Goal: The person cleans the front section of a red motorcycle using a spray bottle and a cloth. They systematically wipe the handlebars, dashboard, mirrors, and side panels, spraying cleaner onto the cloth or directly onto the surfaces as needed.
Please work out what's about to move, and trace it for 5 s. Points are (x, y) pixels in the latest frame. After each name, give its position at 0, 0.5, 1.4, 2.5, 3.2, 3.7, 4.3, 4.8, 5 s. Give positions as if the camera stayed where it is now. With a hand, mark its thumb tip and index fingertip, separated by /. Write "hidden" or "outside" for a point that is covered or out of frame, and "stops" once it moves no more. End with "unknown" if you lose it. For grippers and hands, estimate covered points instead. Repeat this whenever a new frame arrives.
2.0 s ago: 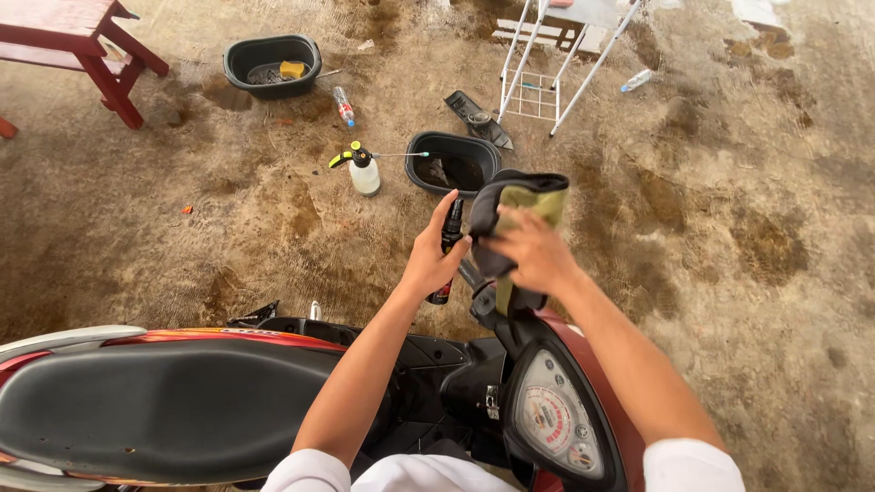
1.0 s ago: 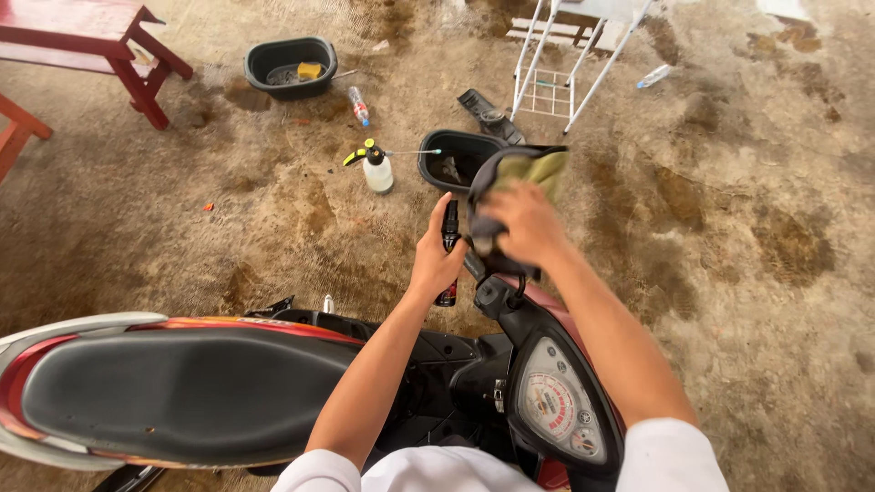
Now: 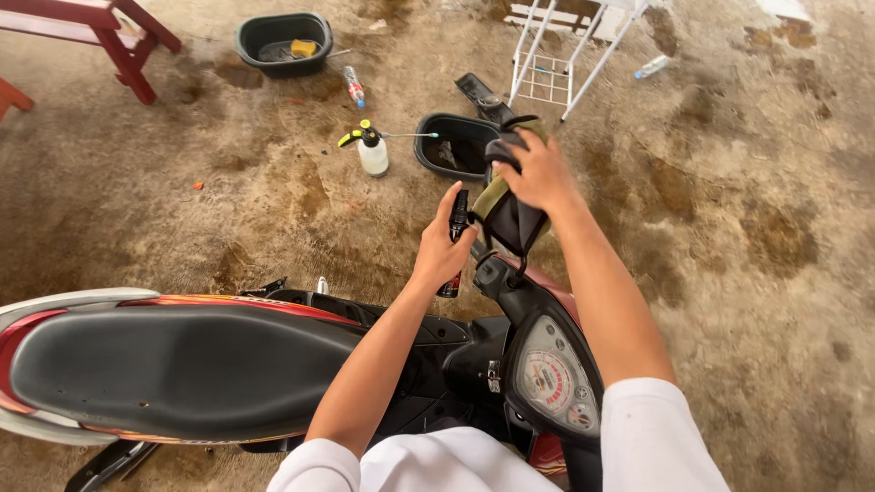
small black spray bottle: (454, 246) (461, 251) (457, 252) (406, 255) (393, 251) (379, 251) stops
green and grey cloth: (514, 191) (512, 194) (537, 200) (557, 272) (507, 279) (537, 281) (503, 259) (490, 251) (513, 235)
left hand: (474, 231)/(460, 185) (480, 230)/(469, 188) (474, 229)/(460, 189) (426, 255)/(432, 207) (410, 248)/(410, 205) (397, 247)/(397, 203) (392, 245)/(393, 203) stops
right hand: (495, 167)/(501, 142) (503, 156)/(509, 146) (503, 200)/(505, 186) (611, 257)/(611, 253) (459, 258)/(473, 252) (499, 249)/(510, 253) (451, 283)/(466, 281) (448, 281)/(459, 282) (466, 255)/(476, 254)

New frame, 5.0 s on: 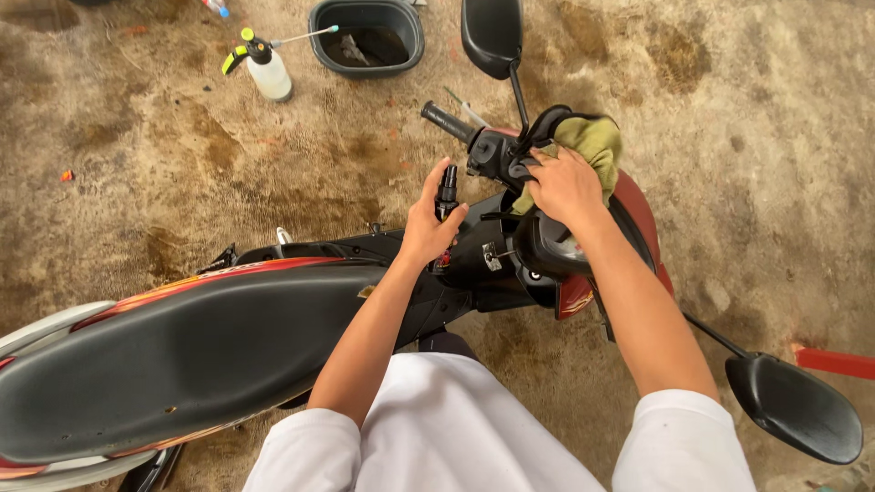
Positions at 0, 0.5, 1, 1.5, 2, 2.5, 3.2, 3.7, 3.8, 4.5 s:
small black spray bottle: (446, 216) (440, 222) (445, 227) (434, 227) (437, 215) (448, 216) (431, 222) (433, 225) (432, 221) (465, 237)
green and grey cloth: (574, 154) (562, 166) (539, 154) (528, 163) (606, 175) (574, 170) (520, 152) (513, 161) (521, 175) (567, 196)
left hand: (463, 211)/(447, 162) (459, 215)/(442, 167) (463, 220)/(444, 172) (452, 215)/(428, 168) (456, 210)/(437, 162) (467, 209)/(448, 163) (449, 214)/(424, 169) (451, 217)/(431, 172) (451, 215)/(431, 169) (482, 235)/(475, 185)
right hand: (528, 189)/(533, 182) (509, 197)/(513, 190) (485, 166)/(478, 143) (490, 183)/(482, 172) (594, 158)/(594, 147) (532, 184)/(541, 160) (503, 168)/(507, 128) (489, 186)/(477, 164) (499, 206)/(493, 192) (532, 216)/(535, 187)

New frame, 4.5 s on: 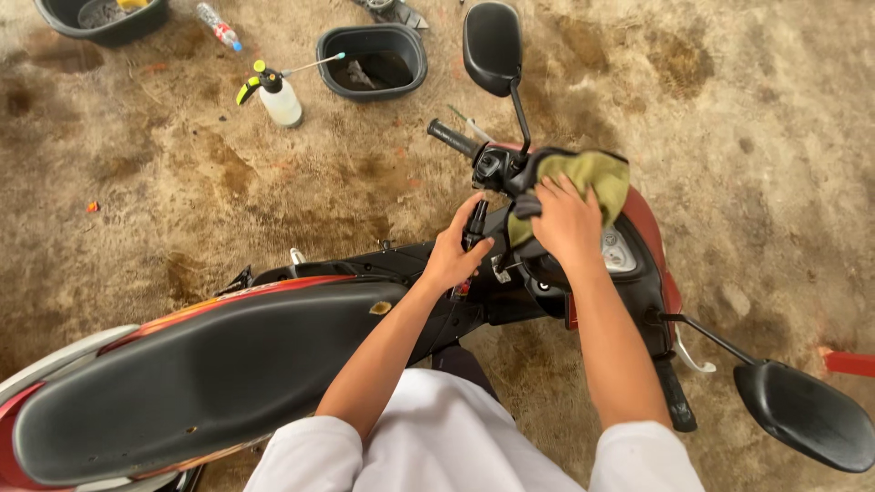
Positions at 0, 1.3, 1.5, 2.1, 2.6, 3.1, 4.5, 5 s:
small black spray bottle: (472, 243) (591, 240) (584, 244) (535, 234) (534, 242) (595, 297) (582, 281) (572, 276)
green and grey cloth: (571, 195) (614, 277) (627, 287) (611, 206) (605, 227) (520, 366) (604, 308) (593, 301)
left hand: (488, 240)/(478, 191) (605, 245)/(626, 197) (598, 246)/(615, 196) (554, 239)/(561, 186) (550, 247)/(565, 193) (601, 306)/(642, 268) (599, 286)/(615, 240) (587, 280)/(604, 230)
right hand: (537, 217)/(538, 188) (572, 300)/(599, 272) (583, 301)/(615, 274) (568, 212)/(593, 188) (559, 226)/(583, 192) (541, 383)/(551, 369) (572, 295)/(603, 273) (562, 289)/(615, 269)

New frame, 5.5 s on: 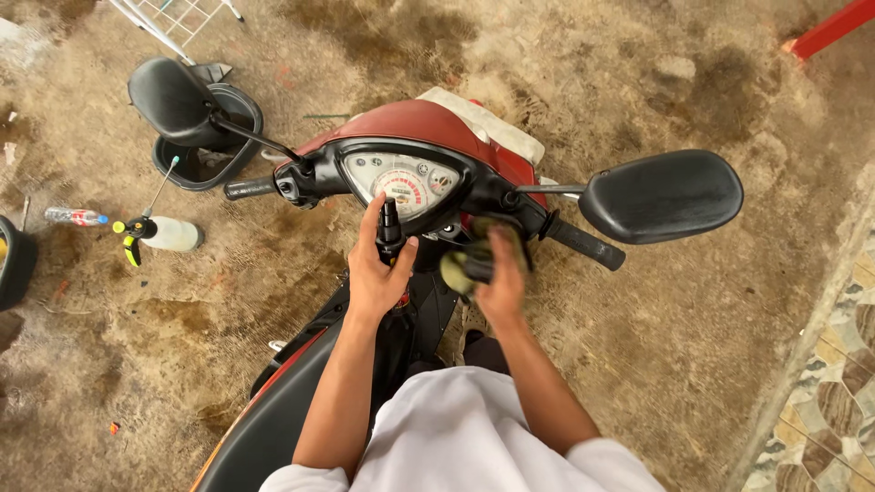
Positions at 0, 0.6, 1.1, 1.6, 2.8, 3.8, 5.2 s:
small black spray bottle: (391, 247) (426, 236) (457, 234) (492, 241) (423, 278) (371, 302) (332, 311)
green and grey cloth: (485, 257) (511, 218) (515, 215) (549, 262) (490, 240) (436, 236) (373, 158)
left hand: (410, 238)/(381, 192) (445, 226)/(417, 176) (473, 225)/(442, 176) (508, 245)/(496, 192) (440, 273)/(414, 230) (387, 295)/(361, 254) (348, 300)/(309, 267)
right hand: (484, 261)/(490, 228) (487, 246)/(521, 193) (511, 231)/(515, 182) (560, 262)/(559, 234) (477, 270)/(464, 233) (436, 252)/(429, 211) (339, 171)/(337, 138)

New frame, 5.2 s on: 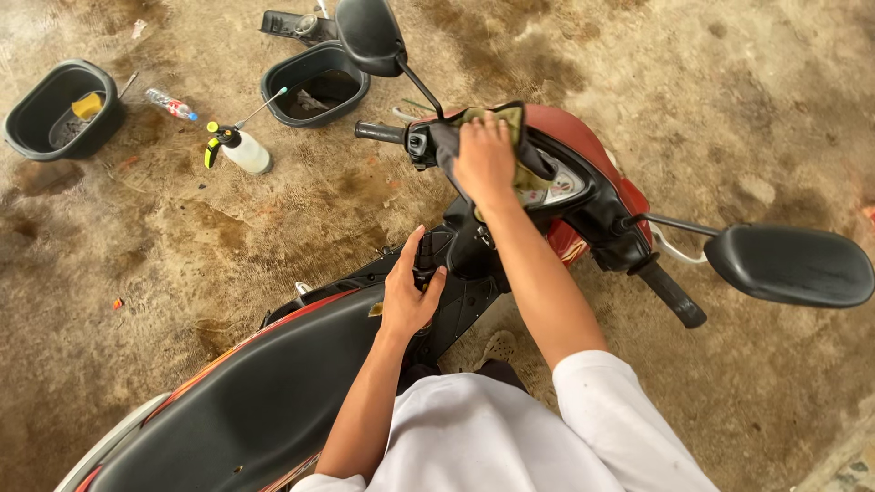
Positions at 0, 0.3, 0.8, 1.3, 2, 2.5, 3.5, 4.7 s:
small black spray bottle: (424, 273) (415, 269) (415, 263) (451, 259) (505, 262) (568, 260) (544, 252) (494, 250)
green and grey cloth: (492, 154) (518, 177) (502, 158) (556, 223) (552, 301) (664, 323) (617, 264) (624, 271)
left hand: (441, 269)/(420, 226) (432, 265)/(410, 223) (433, 257)/(410, 217) (467, 259)/(455, 213) (523, 265)/(520, 214) (586, 266)/(593, 218) (560, 252)/(556, 204) (512, 244)/(497, 202)
right hand: (457, 155)/(468, 125) (512, 170)/(536, 141) (469, 163)/(476, 140) (550, 225)/(568, 189) (564, 307)/(583, 281) (695, 341)/(700, 333) (596, 263)/(603, 238) (650, 262)/(673, 258)

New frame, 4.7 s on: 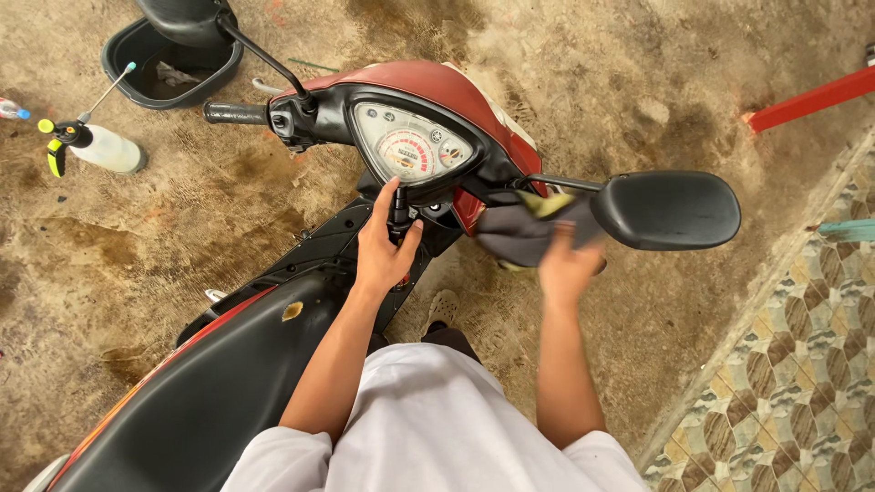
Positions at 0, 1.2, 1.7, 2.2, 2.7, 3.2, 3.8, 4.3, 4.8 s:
small black spray bottle: (399, 231) (454, 195) (457, 199) (461, 204) (466, 208) (465, 233) (470, 225) (419, 169) (356, 173)
green and grey cloth: (539, 230) (557, 85) (503, 117) (508, 110) (502, 96) (460, 77) (486, 80) (577, 187) (545, 107)
left hand: (417, 222)/(394, 178) (472, 182)/(448, 136) (474, 182)/(441, 141) (477, 185)/(442, 147) (482, 188)/(447, 150) (478, 211)/(440, 176) (486, 205)/(451, 165) (440, 158)/(414, 110) (374, 160)/(341, 112)
right hand: (562, 218)/(583, 210) (560, 97)/(564, 75) (508, 152)/(498, 66) (508, 117)/(484, 72) (501, 108)/(487, 60) (450, 85)/(439, 33) (476, 98)/(470, 47) (586, 200)/(602, 183) (512, 149)/(558, 120)

